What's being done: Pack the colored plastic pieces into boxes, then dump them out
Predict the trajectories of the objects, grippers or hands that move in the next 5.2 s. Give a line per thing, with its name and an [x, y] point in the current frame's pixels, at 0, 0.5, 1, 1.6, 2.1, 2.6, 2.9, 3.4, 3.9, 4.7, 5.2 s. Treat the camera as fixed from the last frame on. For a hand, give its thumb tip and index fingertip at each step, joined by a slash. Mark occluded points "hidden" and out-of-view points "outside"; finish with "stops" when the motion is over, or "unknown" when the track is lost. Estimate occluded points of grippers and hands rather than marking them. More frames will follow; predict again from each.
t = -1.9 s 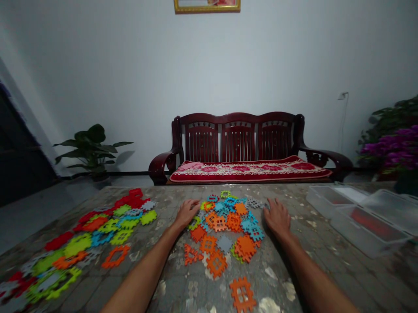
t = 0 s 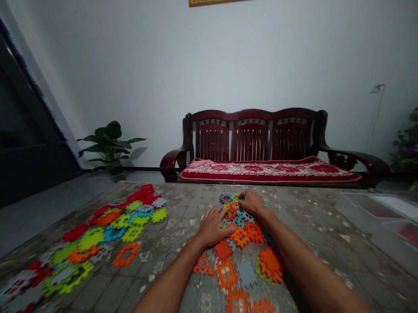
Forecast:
pile of colored plastic pieces, mostly orange and blue: [240, 239] [239, 241] [236, 240] [236, 245] [243, 249] [249, 254] [247, 245] [253, 244] [251, 241] [243, 234] [249, 235]
left hand: [234, 230]/[230, 209] [223, 213]/[220, 200] [228, 221]/[221, 202] [225, 213]/[216, 199] [225, 211]/[225, 203] outside/[239, 256] [246, 293]/[247, 256] [250, 247]/[259, 234] outside/[267, 275] [266, 290]/[265, 275] [256, 234]/[256, 229]
right hand: [241, 202]/[239, 199] [235, 200]/[233, 202] [221, 203]/[227, 195] [229, 208]/[230, 199] [260, 215]/[261, 205] [291, 287]/[267, 225] [284, 281]/[265, 225] [258, 240]/[253, 232] [278, 255]/[269, 220] [268, 269]/[261, 251] [258, 231]/[255, 214]

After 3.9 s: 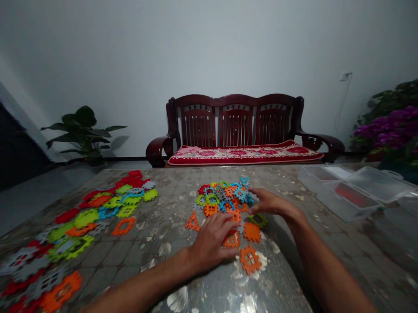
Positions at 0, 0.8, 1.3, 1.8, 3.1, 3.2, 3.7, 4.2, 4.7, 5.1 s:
pile of colored plastic pieces, mostly orange and blue: [229, 205] [223, 201] [226, 199] [221, 199] [219, 206] stops
pile of colored plastic pieces, mostly red and green: [93, 213] [93, 213] [93, 213] [93, 213] [103, 214] [104, 214] [132, 203] [137, 199] [128, 198] [131, 198]
orange square plastic piece: [61, 291] [61, 291] [61, 291] [61, 291] [61, 291] [74, 288] [151, 259] [185, 247] stops
left hand: [240, 251]/[239, 226] [240, 237]/[239, 227] [233, 200]/[234, 196] [235, 237]/[236, 232] unknown
right hand: [250, 213]/[245, 191] [242, 224]/[237, 213] [234, 197]/[233, 186] [248, 192]/[246, 187] [251, 198]/[248, 194] stops

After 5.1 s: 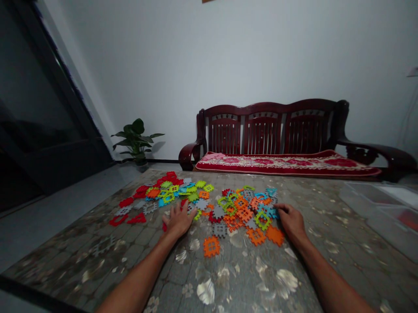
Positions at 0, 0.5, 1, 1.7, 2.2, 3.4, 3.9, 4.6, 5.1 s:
pile of colored plastic pieces, mostly orange and blue: [243, 211] [239, 214] [242, 211] [238, 209] [238, 212] [236, 211] stops
pile of colored plastic pieces, mostly red and green: [168, 195] [162, 193] [162, 193] [162, 193] [162, 193] [164, 193] [167, 197] [172, 201] [173, 204]
left hand: [193, 210]/[186, 203] [208, 209]/[203, 202] [209, 210]/[206, 200] [209, 211]/[211, 199] [218, 206]/[219, 195] [181, 179]/[176, 178] [191, 189]/[187, 188] [194, 187]/[189, 183] [203, 209]/[200, 193]
right hand: [279, 210]/[273, 207] [280, 209]/[275, 206] [277, 206]/[274, 203] [258, 212]/[262, 201] [256, 209]/[253, 206] [270, 203]/[267, 203] stops

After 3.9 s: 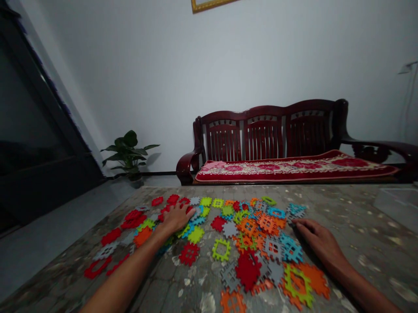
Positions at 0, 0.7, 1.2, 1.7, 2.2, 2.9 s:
pile of colored plastic pieces, mostly orange and blue: [258, 241] [258, 241] [256, 242] [258, 245] [264, 244] [268, 242]
pile of colored plastic pieces, mostly red and green: [165, 224] [170, 229] [172, 236] [164, 243] [153, 242] [153, 242]
left hand: [193, 209]/[189, 207] [196, 205]/[190, 201] [211, 235]/[204, 212] [213, 235]/[210, 224] [229, 227]/[230, 223] unknown
right hand: [297, 224]/[291, 223] [298, 223]/[291, 222] [297, 225]/[288, 223] [282, 232]/[276, 230] [283, 232]/[275, 230] [287, 227]/[282, 232]

